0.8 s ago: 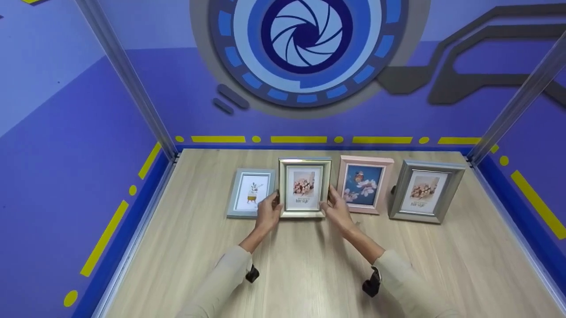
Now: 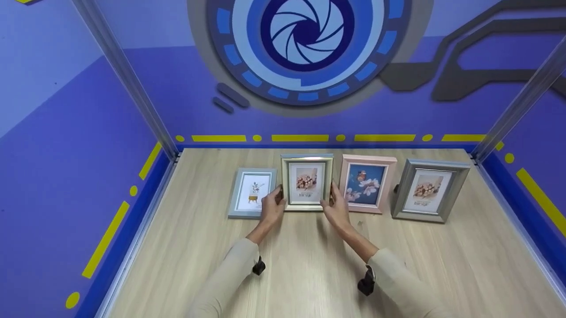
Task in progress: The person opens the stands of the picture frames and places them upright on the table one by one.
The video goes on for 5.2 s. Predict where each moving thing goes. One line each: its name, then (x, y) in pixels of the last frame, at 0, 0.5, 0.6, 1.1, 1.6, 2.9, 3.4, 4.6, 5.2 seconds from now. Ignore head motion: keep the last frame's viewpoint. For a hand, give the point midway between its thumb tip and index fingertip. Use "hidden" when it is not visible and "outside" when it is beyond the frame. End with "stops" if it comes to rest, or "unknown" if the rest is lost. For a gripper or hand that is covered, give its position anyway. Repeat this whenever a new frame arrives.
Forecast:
light blue picture frame: (253, 193) (253, 193) (253, 193) (253, 193) (253, 194) (249, 205) (249, 210) (295, 226) (314, 227)
left hand: (288, 196) (288, 196) (286, 195) (253, 202) (236, 208) (231, 220) (235, 231) (300, 239) (314, 251)
right hand: (330, 193) (332, 195) (334, 196) (300, 210) (271, 211) (274, 217) (278, 218) (304, 240) (313, 244)

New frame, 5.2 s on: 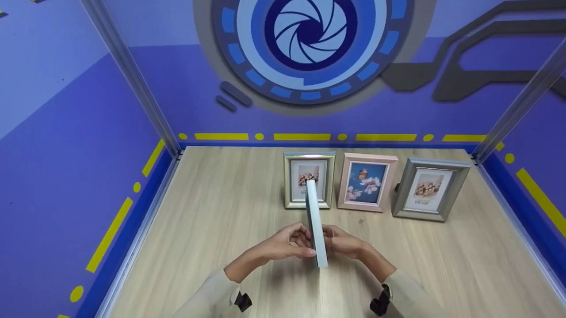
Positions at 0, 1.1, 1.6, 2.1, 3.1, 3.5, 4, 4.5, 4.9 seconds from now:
light blue picture frame: (316, 223) (318, 221) (322, 222) (319, 222) (305, 218) (290, 215) (265, 209) (253, 196) (252, 187)
left hand: (315, 247) (308, 242) (303, 238) (301, 233) (294, 229) (276, 228) (250, 222) (239, 208) (237, 199)
right hand: (314, 241) (315, 238) (318, 242) (317, 236) (322, 218) (314, 214) (294, 208) (280, 203) (276, 197)

